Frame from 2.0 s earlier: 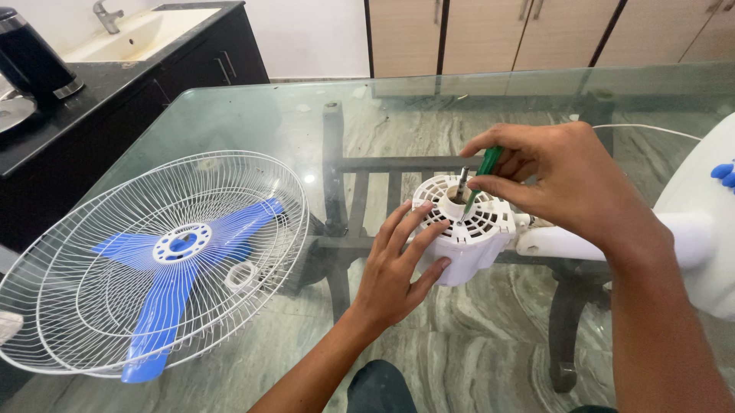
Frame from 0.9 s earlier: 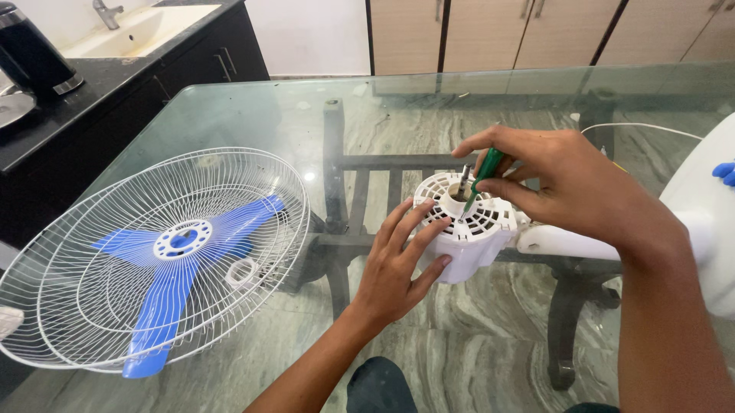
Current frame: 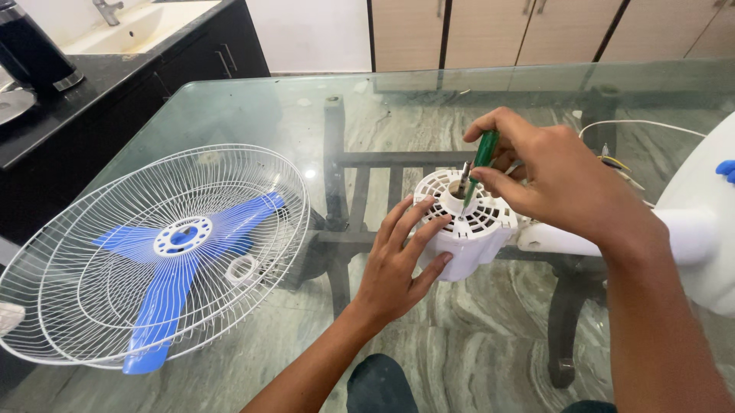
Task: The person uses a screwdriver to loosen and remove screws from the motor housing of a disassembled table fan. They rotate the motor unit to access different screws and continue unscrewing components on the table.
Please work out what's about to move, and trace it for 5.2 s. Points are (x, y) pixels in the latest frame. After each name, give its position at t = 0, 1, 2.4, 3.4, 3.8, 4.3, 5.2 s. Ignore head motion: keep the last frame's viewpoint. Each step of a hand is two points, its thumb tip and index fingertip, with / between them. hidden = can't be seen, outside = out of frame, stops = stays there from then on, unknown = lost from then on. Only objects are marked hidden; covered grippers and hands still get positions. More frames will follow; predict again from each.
green screwdriver: (479, 165) (476, 176) (475, 179) (469, 179) (467, 178) (467, 182) (471, 171)
left hand: (450, 258)/(446, 220) (450, 256)/(446, 220) (476, 244)/(456, 216) stops
right hand: (471, 178)/(472, 137) (468, 179)/(460, 163) (476, 166)/(480, 145) (455, 161)/(459, 138) (470, 163)/(465, 143) (457, 167)/(466, 144) (480, 158)/(474, 136)

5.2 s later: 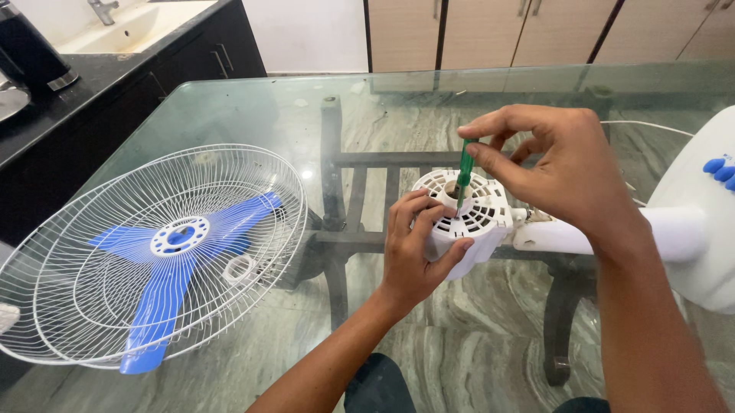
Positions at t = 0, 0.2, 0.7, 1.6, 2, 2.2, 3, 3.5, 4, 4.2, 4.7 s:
right hand: (474, 157)/(468, 136) (460, 150)/(470, 137) (489, 146)/(475, 135) (477, 148)/(471, 128) (481, 156)/(456, 132) (459, 176)/(444, 144) (456, 169)/(463, 137) (466, 172)/(466, 150) (460, 174)/(478, 138) (460, 159)/(480, 138) (479, 162)/(462, 130)

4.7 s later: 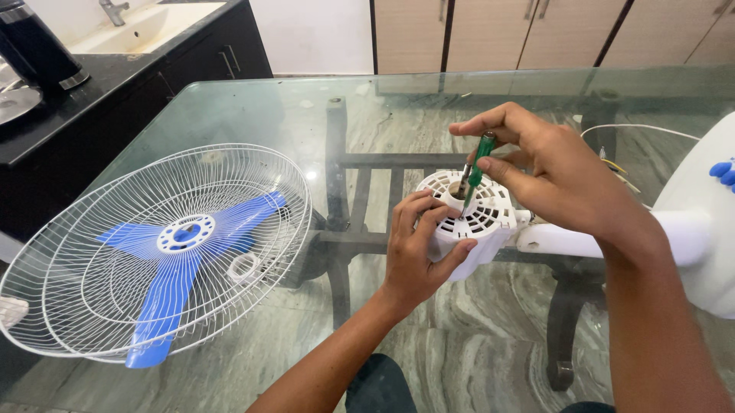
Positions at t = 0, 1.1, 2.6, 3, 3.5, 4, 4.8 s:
right hand: (482, 163)/(465, 132) (482, 165)/(486, 135) (469, 167)/(481, 131) (490, 164)/(491, 134) (464, 168)/(480, 136) (484, 171)/(473, 148) (463, 181)/(464, 143)

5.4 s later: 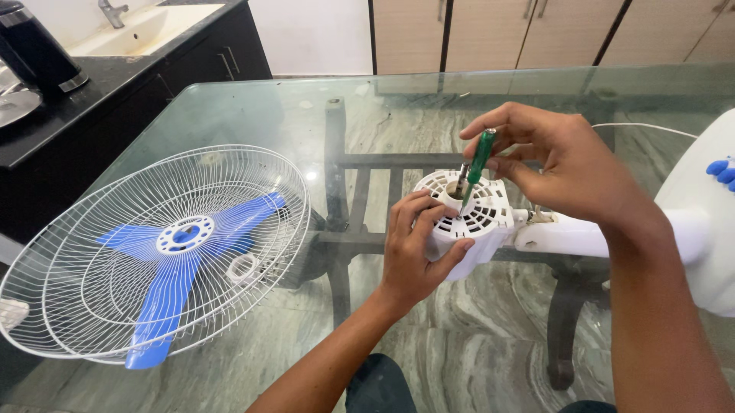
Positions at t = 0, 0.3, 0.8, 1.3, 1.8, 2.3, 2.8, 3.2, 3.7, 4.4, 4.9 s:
green screwdriver: (477, 169) (487, 178) (521, 153) (543, 144) (541, 143) (534, 148) (535, 150) (533, 151) (537, 148) (544, 137) (540, 138)
left hand: (471, 243)/(451, 215) (470, 238)/(452, 214) (462, 229)/(453, 217) (451, 222)/(442, 216) (433, 220)/(430, 213) (361, 222)/(356, 218) (347, 219)/(342, 217) (346, 221)/(342, 218) (341, 224)/(343, 219) (360, 228)/(348, 218) (355, 227)/(351, 220)
right hand: (501, 166)/(469, 139) (511, 175)/(479, 176) (558, 142)/(530, 147) (575, 130)/(552, 143) (574, 132)/(542, 139) (569, 138)/(536, 140) (567, 135)/(535, 144) (566, 137)/(535, 147) (569, 135)/(538, 142) (579, 125)/(550, 127) (573, 124)/(542, 137)

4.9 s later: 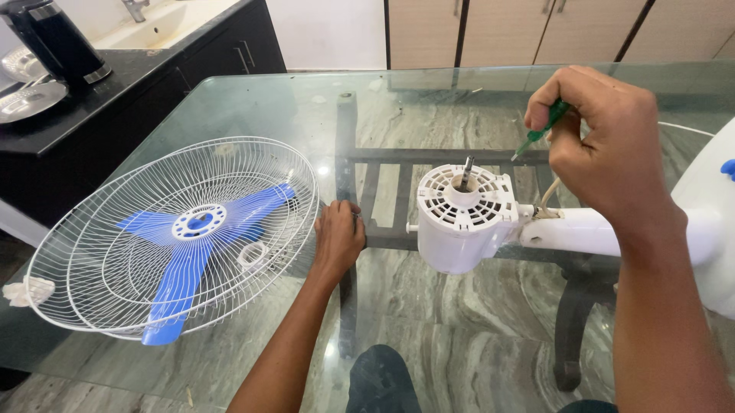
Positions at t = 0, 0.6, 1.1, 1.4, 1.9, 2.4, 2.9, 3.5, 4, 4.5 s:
green screwdriver: (539, 130) (519, 143) (520, 149) (537, 119) (531, 127) (526, 134) (503, 161) (511, 163) (513, 169) (512, 171)
white table fan body with motor housing and base: (571, 231) (571, 231) (571, 231) (573, 230) (575, 219) (533, 176) (520, 187) (487, 143) (479, 141) (480, 140)
left hand: (360, 219)/(356, 212) (362, 220)/(355, 210) (378, 211)/(361, 195) (432, 242)/(417, 194) (458, 269)/(432, 208) (484, 269)/(411, 209) (456, 260)/(435, 195) (496, 269)/(430, 211) (503, 267)/(451, 200) (502, 267)/(451, 194)
right hand: (571, 117)/(539, 128) (539, 136)/(534, 130) (532, 139)/(534, 131) (522, 128)/(526, 118) (507, 138)/(537, 120) (504, 129)/(532, 115) (485, 152)/(504, 149) (484, 170)/(516, 156) (491, 171)/(524, 166) (490, 175)/(513, 163)

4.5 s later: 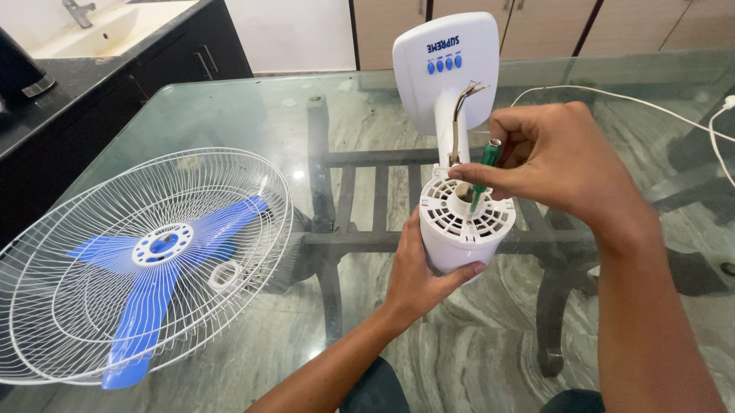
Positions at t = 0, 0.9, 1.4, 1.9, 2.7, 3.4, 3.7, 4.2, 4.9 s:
left hand: (481, 268)/(426, 197) (479, 259)/(411, 186) (478, 260)/(433, 199) (474, 252)/(435, 198) (473, 213)/(470, 199) (457, 206)/(469, 199) (454, 210)/(464, 201) (481, 163)/(491, 151) (490, 188)/(481, 170)
right hand: (463, 177)/(485, 164) (467, 182)/(479, 157) (469, 178)/(479, 168) (471, 182)/(464, 165) (477, 165)/(457, 144) (494, 175)/(499, 153) (496, 174)/(498, 143) (493, 168)/(488, 145) (481, 158)/(489, 141)

